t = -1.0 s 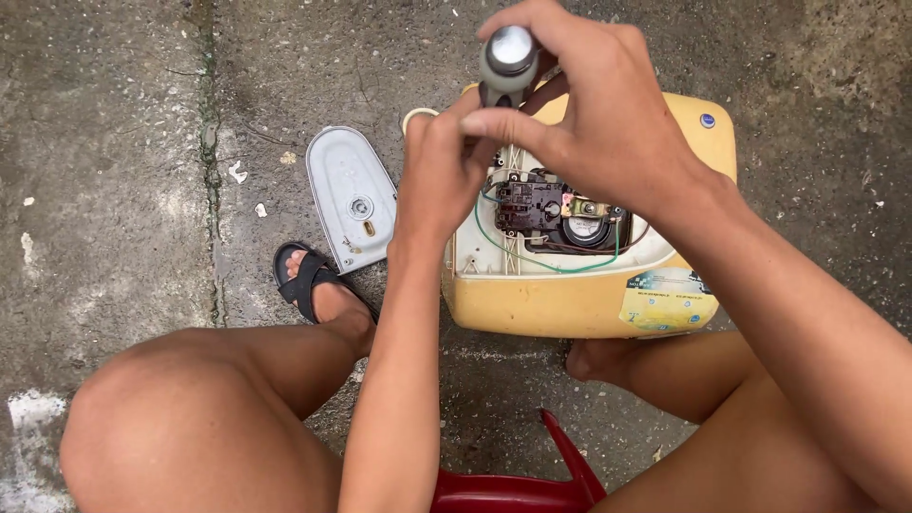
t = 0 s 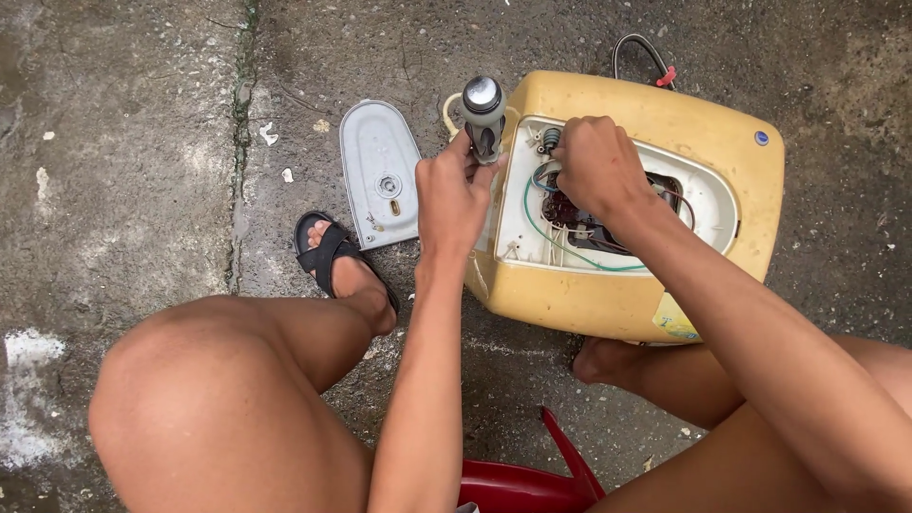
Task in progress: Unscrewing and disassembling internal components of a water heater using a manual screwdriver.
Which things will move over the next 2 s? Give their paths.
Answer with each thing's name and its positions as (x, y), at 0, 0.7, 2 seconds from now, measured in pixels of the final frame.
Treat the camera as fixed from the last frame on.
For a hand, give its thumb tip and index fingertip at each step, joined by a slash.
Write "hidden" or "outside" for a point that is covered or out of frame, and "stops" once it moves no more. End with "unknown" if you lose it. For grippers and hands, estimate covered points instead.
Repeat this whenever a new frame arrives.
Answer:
gray-handled screwdriver with metal cap: (484, 120) (471, 107) (483, 104)
left hand: (499, 158)/(492, 141) (501, 145)/(490, 129) (522, 140)/(501, 129)

